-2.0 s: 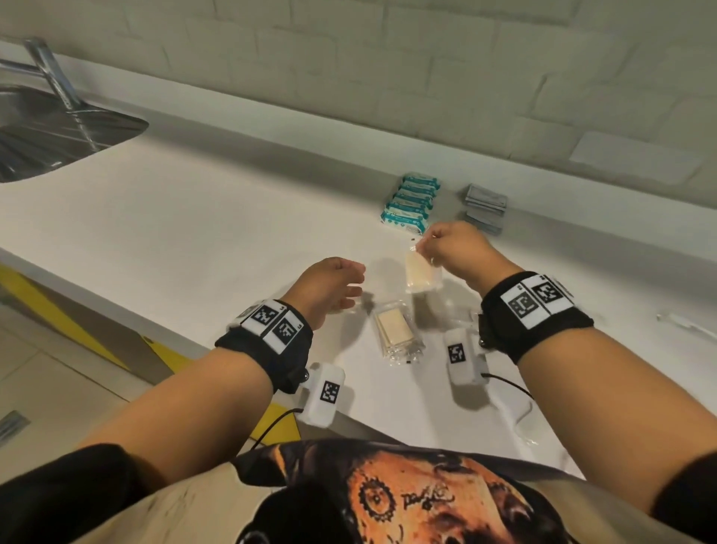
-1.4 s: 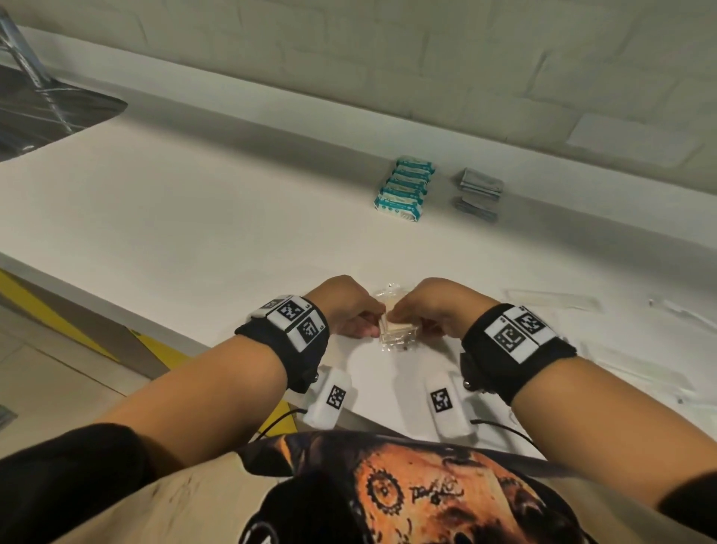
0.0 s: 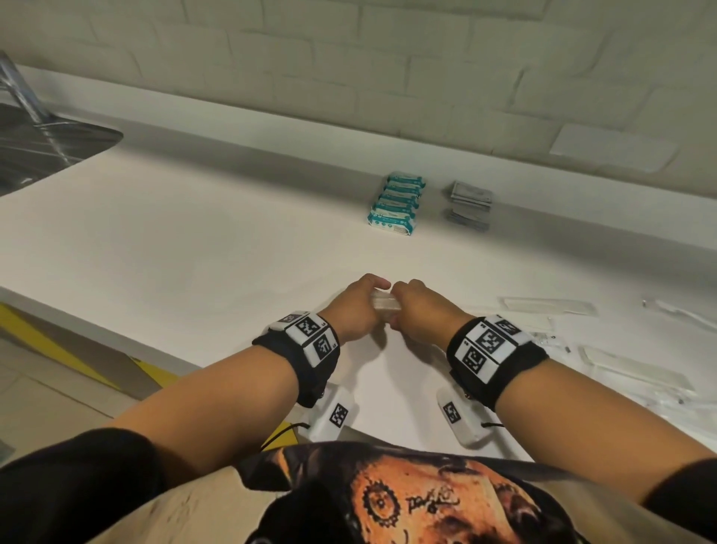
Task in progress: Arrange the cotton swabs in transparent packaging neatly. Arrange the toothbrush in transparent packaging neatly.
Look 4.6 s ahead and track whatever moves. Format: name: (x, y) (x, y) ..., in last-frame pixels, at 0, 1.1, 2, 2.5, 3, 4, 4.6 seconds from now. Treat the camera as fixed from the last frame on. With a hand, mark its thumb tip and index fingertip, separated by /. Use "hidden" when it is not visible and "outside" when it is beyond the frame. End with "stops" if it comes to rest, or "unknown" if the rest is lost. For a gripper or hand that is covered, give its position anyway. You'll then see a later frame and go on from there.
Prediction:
clear packets of cotton swabs: (387, 302) (461, 246) (458, 241) stops
toothbrush in clear wrapper: hidden (487, 318) (487, 318) (487, 318) (521, 340) (643, 395) (681, 338)
left hand: (390, 315)/(388, 284) (454, 255)/(461, 259) (453, 237)/(450, 247) (459, 268)/(449, 280) (474, 348)/(472, 337) (582, 413)/(565, 404) (637, 363)/(604, 357)
right hand: (390, 317)/(393, 294) (464, 245)/(459, 255) (458, 244)/(466, 250) (546, 239)/(539, 251) (606, 334)/(586, 327) outside outside

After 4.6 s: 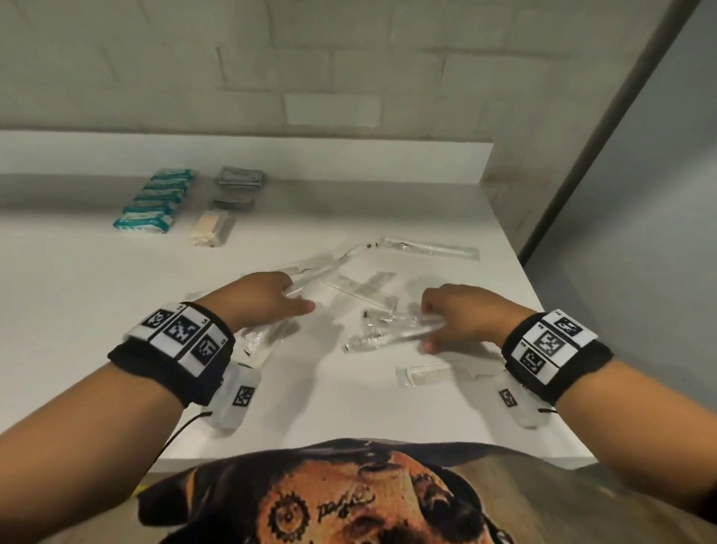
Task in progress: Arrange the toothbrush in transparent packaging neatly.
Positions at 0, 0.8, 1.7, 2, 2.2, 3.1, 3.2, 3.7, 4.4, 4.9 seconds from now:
toothbrush in clear wrapper: (323, 271) (324, 236) (304, 228) (317, 219) (312, 218) (280, 214) (276, 211) (276, 211) (282, 186) (281, 175)
toothbrush in clear wrapper: hidden hidden hidden (349, 232) (350, 236) (347, 234) (348, 235) (322, 228) (298, 191) (293, 170)
toothbrush in clear wrapper: hidden hidden (354, 194) (354, 194) (354, 194) (354, 194) (354, 194) (354, 194) (354, 194) (345, 176)
left hand: (313, 302)/(291, 305) (324, 272)/(312, 275) (307, 265)/(310, 236) (310, 257)/(295, 238) (296, 250)/(287, 248) (288, 220)/(286, 203) (299, 244)/(295, 222) (299, 261)/(298, 237) (286, 234)/(288, 218) (308, 212)/(306, 194)
right hand: (422, 342)/(429, 315) (401, 247)/(401, 240) (330, 226)/(313, 223) (356, 224)/(347, 230) (359, 231)/(342, 229) (347, 234)/(354, 232) (339, 238)/(352, 232) (349, 227)/(353, 232) (305, 219)/(307, 213) (347, 196)/(346, 190)

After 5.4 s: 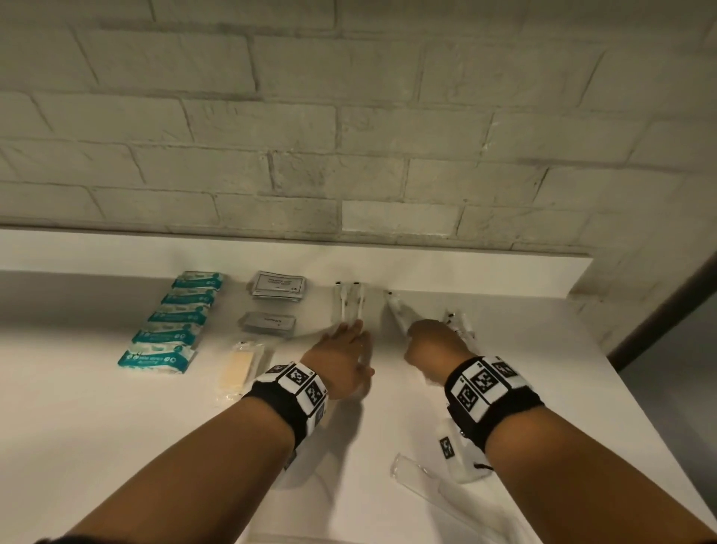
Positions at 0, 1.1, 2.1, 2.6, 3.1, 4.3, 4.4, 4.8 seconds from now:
toothbrush in clear wrapper: (408, 321) (366, 317) stops
toothbrush in clear wrapper: (453, 322) (437, 336) (387, 329) stops
toothbrush in clear wrapper: (467, 330) (467, 330) (467, 330) (451, 319) (406, 332) (400, 322) stops
white comb in clear wrapper: (446, 497) (446, 497) (446, 497) (446, 497) (446, 497) (446, 497) (446, 497) (448, 515)
left hand: (371, 367)/(368, 329) (371, 359)/(377, 334) (372, 358)/(373, 332) (390, 374)/(391, 340) (390, 371)/(388, 334) (410, 379)/(412, 345) (450, 429)/(439, 404) (431, 523)/(414, 491)
right hand: (425, 349)/(415, 332) (463, 365)/(467, 355) (397, 328)/(396, 315) (452, 332)/(454, 319) (425, 331)/(428, 325) (431, 397)/(430, 332) (434, 415)/(439, 357) outside/(472, 510)

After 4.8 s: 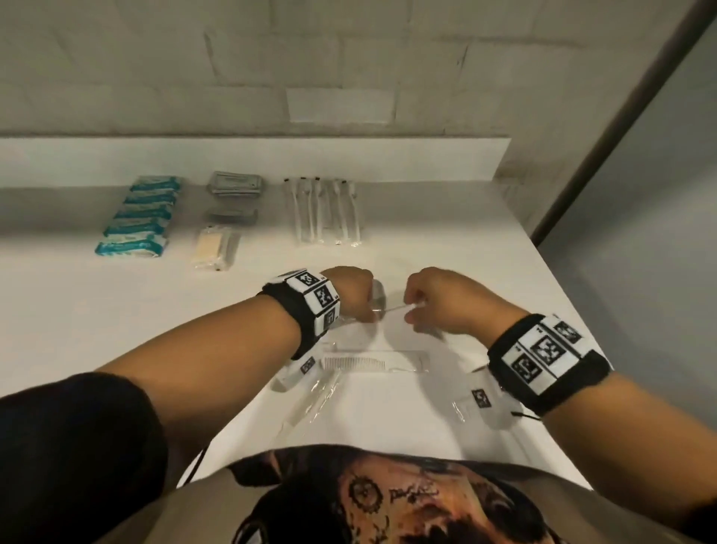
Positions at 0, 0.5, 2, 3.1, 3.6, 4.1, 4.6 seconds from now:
white comb in clear wrapper: (390, 307) (343, 298) (296, 340) (428, 276) (436, 265) (420, 217) (407, 234)
white comb in clear wrapper: hidden hidden hidden (426, 264) (480, 193) (462, 209) (449, 225)
white comb in clear wrapper: (373, 362) (360, 356) (308, 388) (451, 319) stops
white comb in clear wrapper: (314, 400) (314, 400) (296, 411) (443, 328) stops
left hand: (379, 317)/(367, 305) (327, 327)/(321, 303) (284, 373)/(265, 350) (422, 282)/(421, 252) (410, 253)/(408, 258) (406, 206)/(397, 189) (398, 219)/(400, 207)
right hand: (407, 318)/(406, 301) (400, 352)/(391, 348) (333, 415)/(312, 378) (441, 279)/(428, 246) (484, 211)/(472, 190) (465, 213)/(458, 216) (457, 220)/(448, 208)

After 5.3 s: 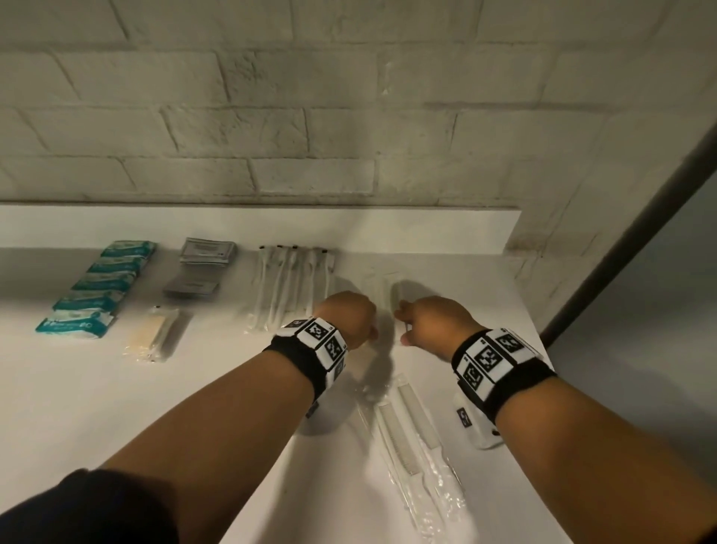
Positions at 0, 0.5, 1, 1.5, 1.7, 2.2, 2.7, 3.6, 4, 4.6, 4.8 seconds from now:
white comb in clear wrapper: (429, 443) (422, 450) (437, 384) (444, 353) (429, 326) (425, 313) (425, 285) stops
white comb in clear wrapper: (406, 466) (406, 466) (406, 466) (406, 466) (406, 466) (406, 466) (401, 473) (491, 349) (498, 346) (458, 319) (447, 285)
white comb in clear wrapper: hidden hidden hidden hidden hidden hidden hidden (455, 338) (458, 307) (456, 317) (455, 321)
left hand: (374, 330)/(365, 319) (375, 329)/(368, 312) (376, 329)/(369, 309) (394, 331)/(386, 319) (394, 326)/(391, 321) (391, 330)/(387, 319) (394, 329)/(383, 322) (454, 346)/(453, 330) (473, 351)/(464, 330) (428, 330)/(434, 326) (427, 335)/(431, 320)
right hand: (400, 337)/(393, 310) (386, 433)/(389, 356) (426, 370)/(408, 337) (440, 364)/(423, 311) (428, 340)/(421, 287) (428, 310)/(425, 275) (372, 443)/(378, 389) (506, 322)/(498, 288) (499, 347)/(490, 311) (452, 319)/(470, 291) (452, 293)/(447, 290)

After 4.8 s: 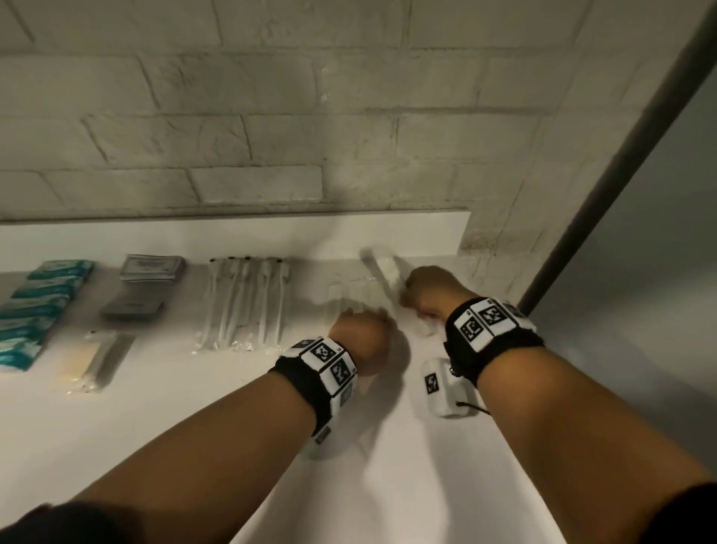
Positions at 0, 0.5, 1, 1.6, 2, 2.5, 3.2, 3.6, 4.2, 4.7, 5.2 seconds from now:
white comb in clear wrapper: (401, 289) (446, 336) (453, 331) (448, 321) (453, 321) (424, 301) (439, 294) (438, 304) stops
white comb in clear wrapper: (411, 325) (409, 334) (409, 307) (411, 299) stops
left hand: (383, 341)/(387, 325) (383, 337)/(388, 323) (430, 342)/(415, 305) (420, 335)/(415, 306) (427, 340)/(416, 313) (388, 338)/(388, 311) (396, 335)/(390, 302) (359, 341)/(359, 307) (325, 350)/(338, 309) (329, 351)/(337, 312) (362, 354)/(367, 317)
right hand: (405, 297)/(401, 295) (431, 321)/(413, 296) (454, 334)/(441, 300) (446, 329)/(439, 290) (452, 328)/(441, 289) (427, 334)/(416, 318) (426, 327)/(410, 315) (402, 345)/(387, 335) (375, 356)/(359, 336) (369, 356)/(359, 341) (389, 353)/(381, 329)

